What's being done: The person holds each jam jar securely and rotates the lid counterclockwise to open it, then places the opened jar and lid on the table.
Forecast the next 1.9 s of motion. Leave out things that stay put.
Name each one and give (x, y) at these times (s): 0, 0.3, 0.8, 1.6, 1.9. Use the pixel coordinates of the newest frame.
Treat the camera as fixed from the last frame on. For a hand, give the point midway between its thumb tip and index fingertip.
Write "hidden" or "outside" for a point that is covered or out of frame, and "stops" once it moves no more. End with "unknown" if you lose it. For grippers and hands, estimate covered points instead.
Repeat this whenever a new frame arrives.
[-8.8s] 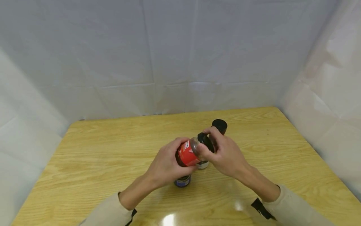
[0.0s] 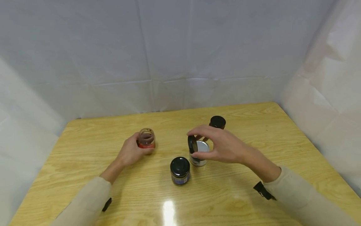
black jar lid with white underside: (192, 145) (192, 145) (191, 145) (178, 143) (169, 145)
left hand: (146, 141) (146, 141) (145, 140) (134, 142) (132, 147)
right hand: (185, 144) (186, 144) (185, 144) (171, 143) (163, 144)

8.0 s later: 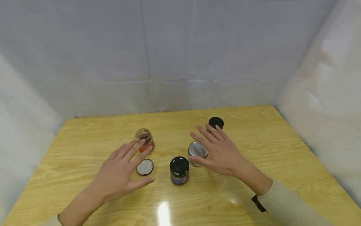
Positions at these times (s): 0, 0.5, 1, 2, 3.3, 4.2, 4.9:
left hand: (149, 161) (157, 167) (163, 171) (167, 172) (177, 168) stops
right hand: (186, 144) (191, 153) (190, 159) (191, 161) unknown

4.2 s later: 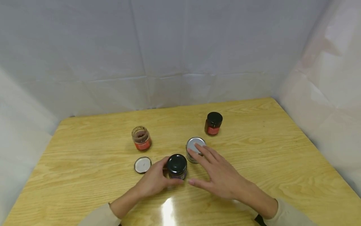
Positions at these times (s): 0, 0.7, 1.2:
glass jam jar with blue label: (177, 171) (175, 168) (168, 161)
glossy black jar lid: (177, 163) (175, 160) (169, 153)
left hand: (177, 168) (175, 166) (168, 159)

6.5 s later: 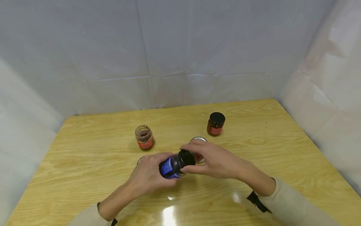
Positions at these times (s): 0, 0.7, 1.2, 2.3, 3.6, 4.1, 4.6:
glossy black jar lid: (187, 159) (186, 160) (187, 161) (187, 163) (186, 168) (188, 161) (191, 151)
right hand: (176, 160) (176, 157) (174, 161) (177, 165) (176, 169) (178, 162) (181, 152)

